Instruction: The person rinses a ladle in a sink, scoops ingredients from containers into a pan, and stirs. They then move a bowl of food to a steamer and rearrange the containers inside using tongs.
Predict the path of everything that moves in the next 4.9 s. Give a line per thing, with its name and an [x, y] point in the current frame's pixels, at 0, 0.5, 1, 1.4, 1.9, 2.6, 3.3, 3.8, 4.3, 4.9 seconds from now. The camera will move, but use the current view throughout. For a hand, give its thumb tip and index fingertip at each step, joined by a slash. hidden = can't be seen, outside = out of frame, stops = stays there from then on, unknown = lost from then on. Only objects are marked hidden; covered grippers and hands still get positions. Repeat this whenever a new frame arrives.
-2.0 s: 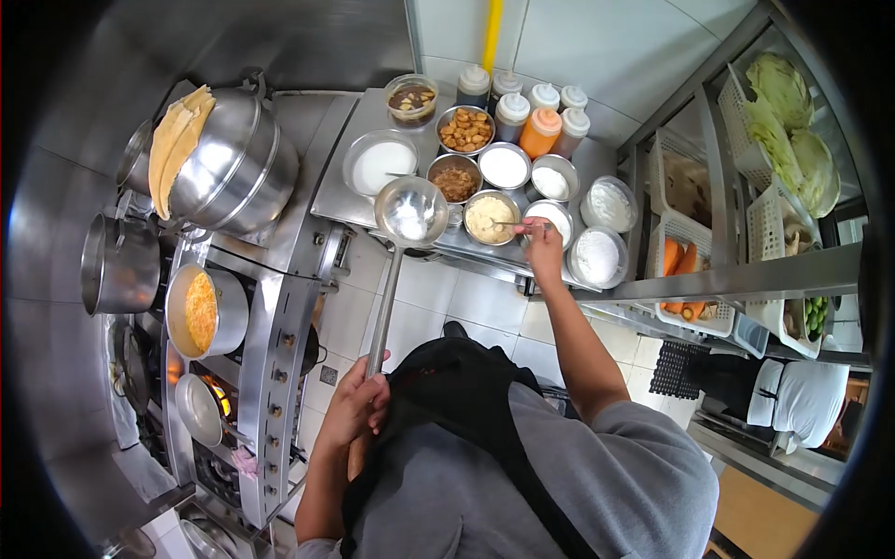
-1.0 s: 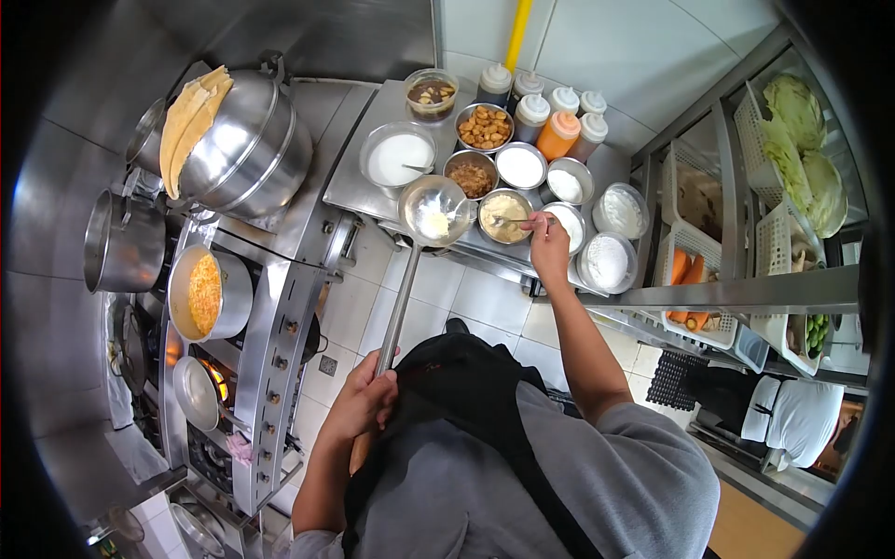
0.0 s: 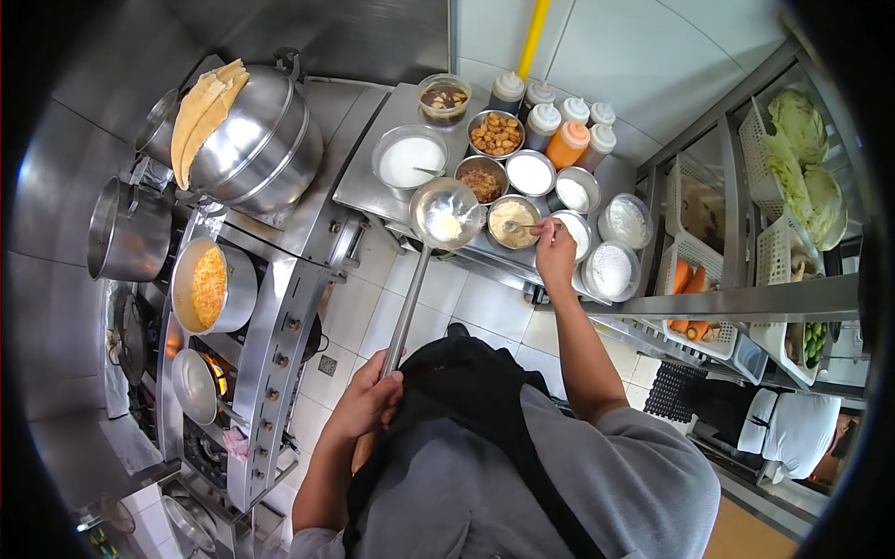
steel ladle with wooden handle: [417, 279] [415, 280] [402, 279] [403, 275] [418, 269] [411, 273] [193, 416] [207, 429] [201, 436] [196, 438]
small metal spoon: [522, 226] [511, 218] [548, 190] [587, 222] [539, 176] [516, 192] hidden hidden hidden hidden
left hand: [404, 375]/[411, 357] [402, 375]/[409, 355] [394, 376]/[401, 357] [389, 376]/[394, 355] [399, 373]/[405, 354] [398, 372]/[406, 351] [226, 449]/[225, 436] [231, 435]/[233, 435] [227, 453]/[221, 447] [225, 455]/[210, 449]
right hand: [552, 221]/[545, 224] [566, 219]/[553, 221] [579, 196]/[570, 197] [622, 216]/[613, 220] [572, 175]/[565, 177] [559, 186]/[543, 190] [543, 163]/[572, 154] [300, 352]/[293, 345] [235, 419]/[242, 422] [236, 395]/[249, 402]

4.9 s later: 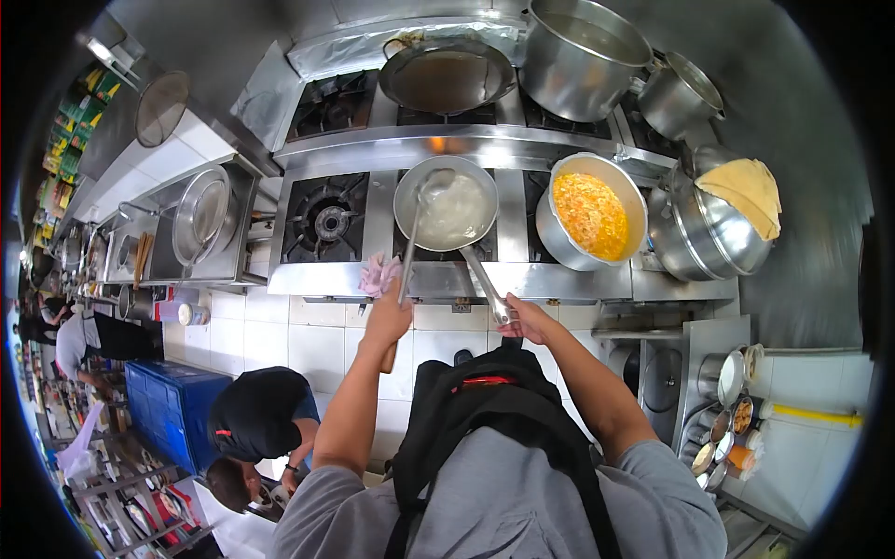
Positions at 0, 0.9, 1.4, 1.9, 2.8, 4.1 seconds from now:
steel ladle with wooden handle: [411, 246] [409, 252] [415, 254] [390, 240] [373, 236] [373, 236]
left hand: [411, 300]/[403, 271] [413, 297]/[418, 285] [424, 305]/[420, 287] [392, 301]/[377, 271] [392, 432]/[381, 421] outside
right hand: [508, 295]/[498, 310] [584, 418]/[580, 421] [590, 392]/[587, 393] [593, 408]/[589, 409] [541, 344]/[545, 345] [450, 412]/[455, 407]

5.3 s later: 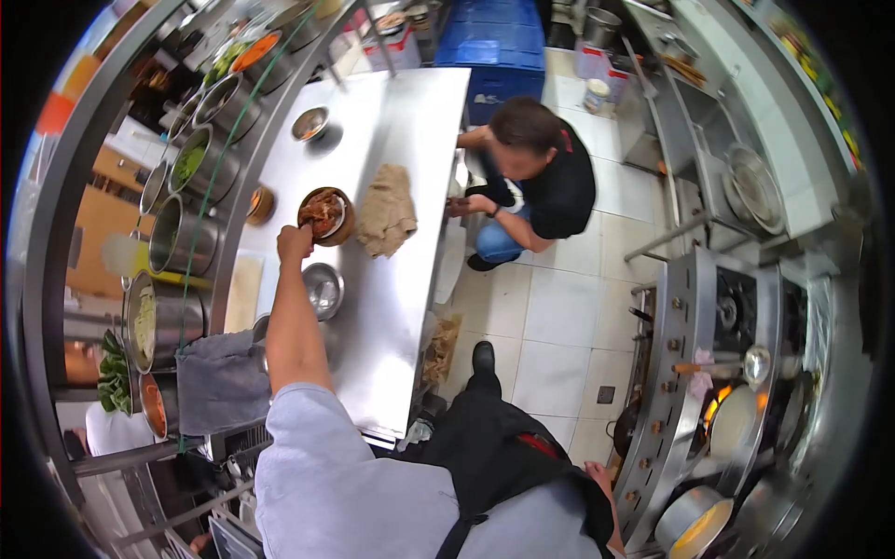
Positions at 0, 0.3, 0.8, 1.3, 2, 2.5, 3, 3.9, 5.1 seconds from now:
bamboo basket with plate of red meat: [326, 215] [406, 235] [634, 450] [702, 537] outside outside outside outside outside
left hand: [308, 227]/[307, 240] [386, 236]/[367, 251] [617, 433]/[608, 430] [697, 513]/[696, 502] outside outside outside outside outside
right hand: [590, 462]/[588, 463] [597, 496]/[592, 491] outside outside unknown

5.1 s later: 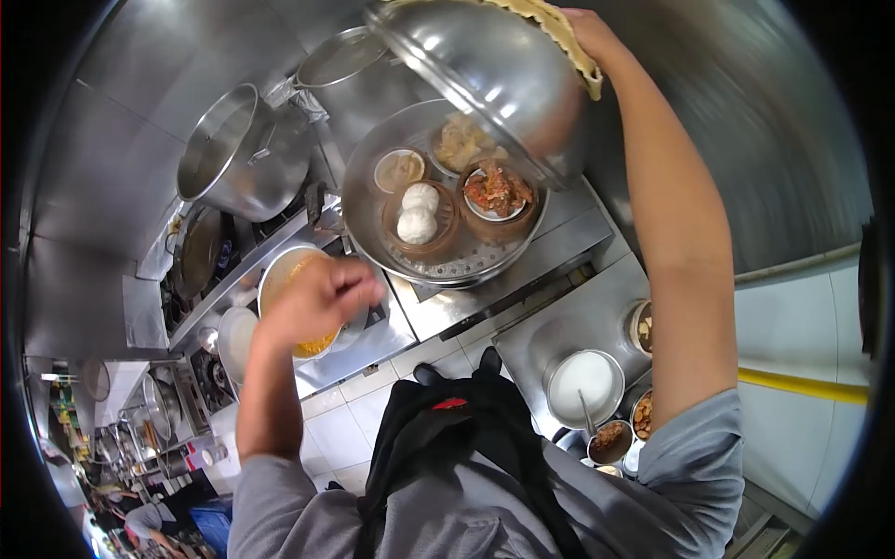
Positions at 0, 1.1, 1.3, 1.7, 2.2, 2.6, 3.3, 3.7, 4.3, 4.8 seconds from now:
domed steel steamer lid: [482, 80] [464, 181] [434, 220] stops
yellow cloth: [538, 21] [198, 523] outside stops
left hand: [384, 288]/[366, 297] [353, 498]/[360, 501] outside outside outside outside outside outside outside outside
right hand: [542, 14]/[542, 26] [412, 115]/[409, 90] [351, 272]/[322, 287] [305, 508]/[299, 506] [318, 541]/[314, 541] [331, 520]/[327, 520] [341, 527]/[337, 526] [348, 517]/[344, 514] stops

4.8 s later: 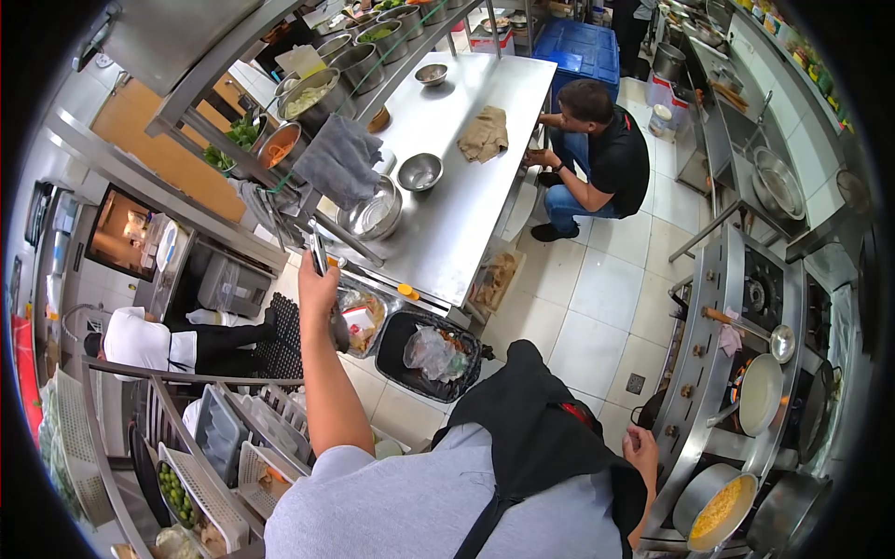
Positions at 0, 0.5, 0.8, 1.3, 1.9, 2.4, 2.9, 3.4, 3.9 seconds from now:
metal tongs: [324, 279] [290, 258] [280, 260] [650, 392] [640, 386] [698, 516] outside outside outside
left hand: [331, 268]/[323, 252] [303, 272]/[284, 251] [291, 266]/[271, 243] [615, 405]/[655, 422] [648, 384]/[634, 389] [710, 513]/[695, 510] outside outside outside
right hand: [629, 441]/[632, 432] [630, 440]/[633, 431] [627, 442]/[630, 433] [668, 381]/[639, 365] outside unknown

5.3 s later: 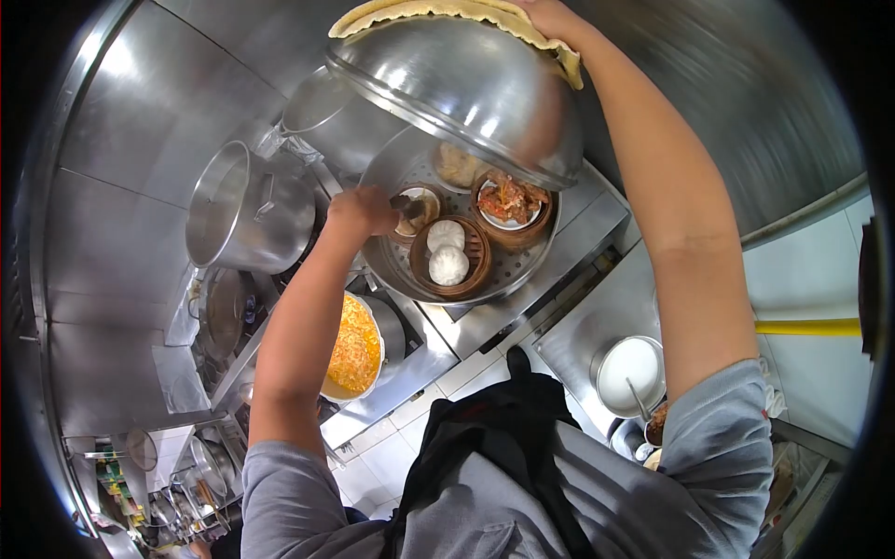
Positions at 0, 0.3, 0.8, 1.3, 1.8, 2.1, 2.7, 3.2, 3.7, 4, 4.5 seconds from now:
left hand: [400, 216]/[379, 206] [395, 215]/[380, 211] [396, 216]/[379, 212] [396, 218]/[389, 213] [394, 214]/[386, 223] [389, 212]/[381, 220] [382, 221]/[363, 208] [393, 228]/[380, 215] [387, 224]/[369, 212] [393, 225]/[371, 215] [399, 222]/[387, 215]

